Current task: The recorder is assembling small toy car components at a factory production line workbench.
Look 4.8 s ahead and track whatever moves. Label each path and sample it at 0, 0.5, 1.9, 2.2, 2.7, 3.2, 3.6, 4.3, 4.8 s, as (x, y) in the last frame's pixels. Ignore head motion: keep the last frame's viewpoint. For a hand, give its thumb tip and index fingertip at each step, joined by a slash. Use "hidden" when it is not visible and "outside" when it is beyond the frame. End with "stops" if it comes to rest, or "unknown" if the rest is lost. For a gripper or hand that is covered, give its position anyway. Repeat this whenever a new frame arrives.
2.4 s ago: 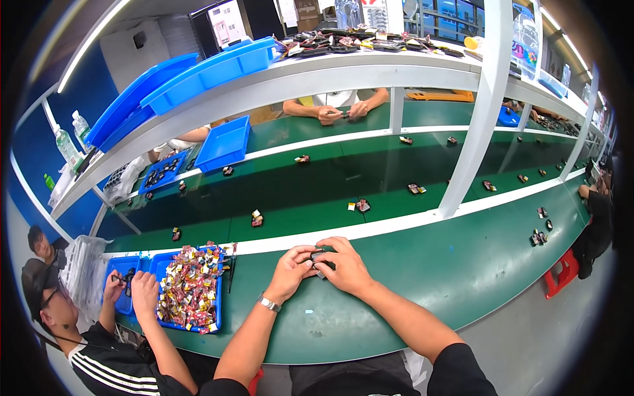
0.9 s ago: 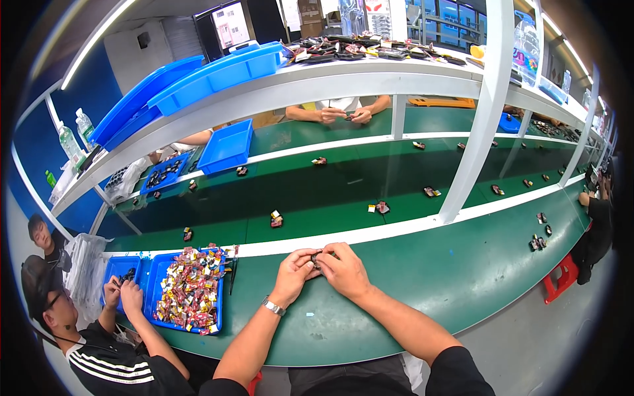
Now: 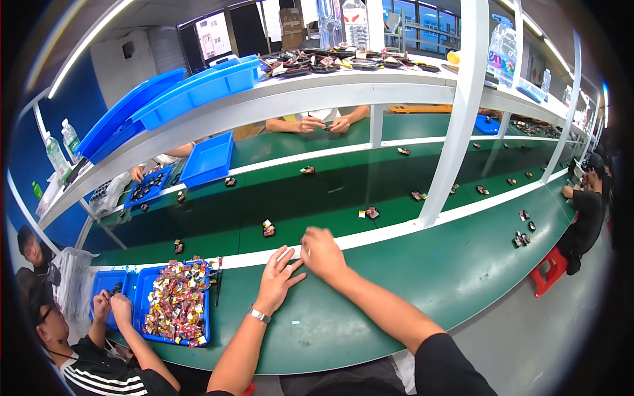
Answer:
small black toy car component with circuit board: (306, 251) (359, 213) stops
small black toy car component with circuit board: (371, 213) (378, 211) (291, 277) (293, 280) (290, 277) (290, 277) (289, 275) (291, 271) (285, 275)
left hand: (292, 266)/(288, 248) (295, 266)/(298, 254) (294, 277)/(298, 264) (297, 280)/(301, 266) (293, 276)/(297, 266) (294, 277)/(299, 268) (291, 273)/(293, 263) stops
right hand: (306, 247)/(306, 241) (377, 218)/(386, 203) (303, 279)/(302, 275) (304, 283)/(302, 280) (300, 281)/(298, 275) (302, 282)/(299, 277) (315, 272)/(306, 259) (307, 274)/(309, 264) (304, 276)/(300, 265)

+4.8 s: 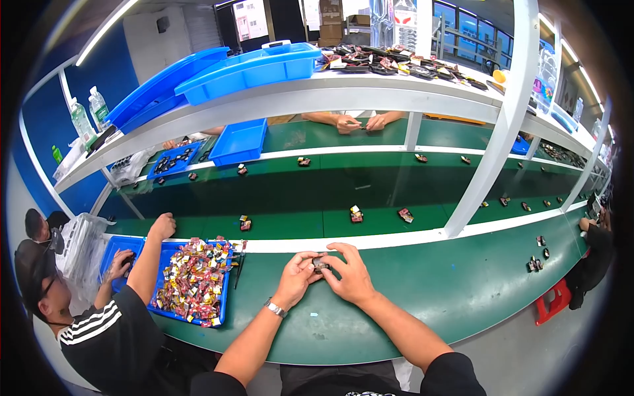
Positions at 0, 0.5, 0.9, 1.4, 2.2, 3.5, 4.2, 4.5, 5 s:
small black toy car component with circuit board: (319, 265) (320, 266) (319, 267) (317, 265) (381, 217) stops
small black toy car component with circuit board: (357, 215) (357, 215) (357, 215) (357, 215) (378, 216) (321, 272) (327, 269) stops

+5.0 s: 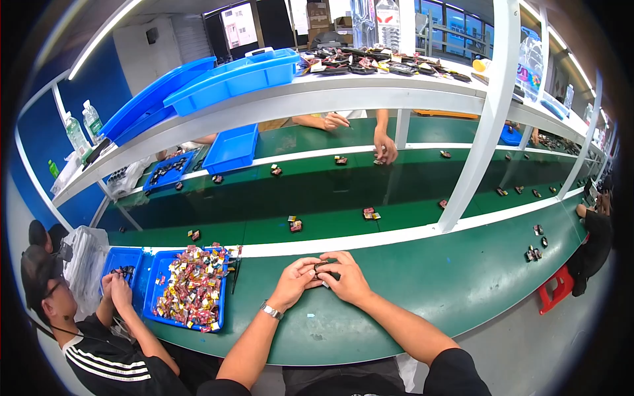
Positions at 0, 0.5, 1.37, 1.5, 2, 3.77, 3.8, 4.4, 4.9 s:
small black toy car component with circuit board: (319, 272) (316, 271) (316, 270) (316, 270) (349, 218) (375, 215) stops
small black toy car component with circuit board: (295, 225) (295, 225) (295, 225) (295, 225) (295, 225) (315, 277) stops
right hand: (322, 275)/(320, 269) (318, 274)/(314, 267) (319, 270)/(320, 265) (320, 269)/(321, 264) (351, 213)/(354, 214) (327, 279)/(326, 276) (326, 279)/(326, 277) (320, 278)/(319, 274) (317, 280)/(313, 272)

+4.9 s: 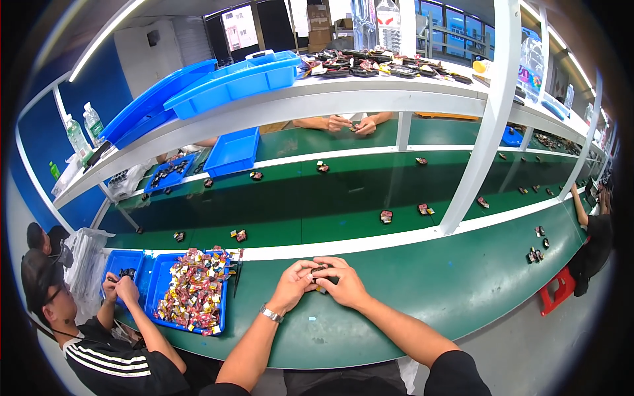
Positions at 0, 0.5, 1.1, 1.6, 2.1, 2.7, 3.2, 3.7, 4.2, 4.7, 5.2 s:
right hand: (318, 282)/(314, 275) (319, 280)/(314, 274) (321, 276)/(320, 271) (323, 279)/(322, 272) (321, 283)/(319, 277) (322, 278)/(320, 273) (318, 280)/(314, 274) (320, 278)/(314, 272) (324, 277)/(320, 271) (322, 274)/(324, 269) (325, 274)/(328, 269)

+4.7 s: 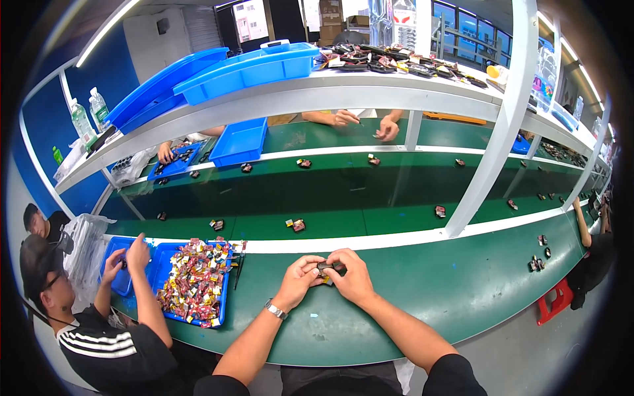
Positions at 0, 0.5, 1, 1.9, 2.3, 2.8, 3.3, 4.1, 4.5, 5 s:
small black toy car component with circuit board: (326, 269) (325, 271) (325, 268) (322, 268) (323, 271) (323, 279) (327, 285) (328, 288) (328, 288) (362, 220)
left hand: (318, 270)/(322, 260) (316, 268)/(321, 258) (315, 268)/(319, 262) (314, 264)/(314, 263) (317, 266)/(318, 261) (318, 273)/(320, 269) (319, 280)/(320, 277) (318, 284)/(320, 283) (318, 284)/(320, 281) (304, 266)/(305, 273)

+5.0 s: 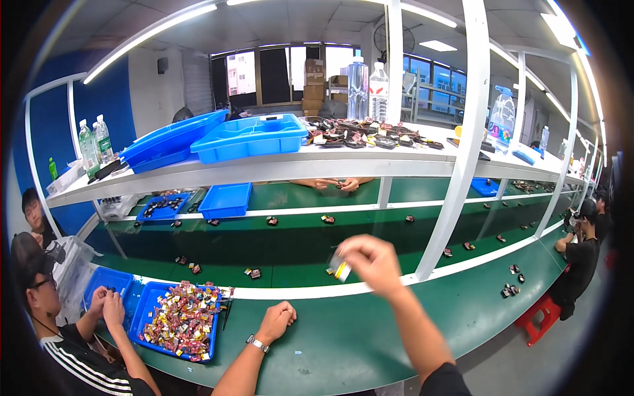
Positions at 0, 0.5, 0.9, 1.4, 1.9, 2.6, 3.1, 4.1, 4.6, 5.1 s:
small black toy car component with circuit board: (339, 265) (405, 129) hidden hidden hidden hidden hidden hidden hidden hidden
small black toy car component with circuit board: (332, 271) (332, 271) (332, 271) (332, 271) (349, 269) (301, 310) stops
left hand: (287, 310)/(288, 316) (297, 311)/(298, 313) (259, 205)/(265, 203) (340, 303)/(337, 302) (282, 305)/(284, 301) (294, 307)/(301, 298) (298, 314)/(303, 303) stops
right hand: (346, 254)/(343, 252) (404, 121)/(408, 116) (425, 258)/(425, 256) (417, 301)/(417, 296) (347, 276)/(358, 260) (314, 317)/(304, 307) (307, 316)/(306, 313) (304, 318)/(303, 313) (303, 318)/(301, 311) (302, 317)/(299, 310)

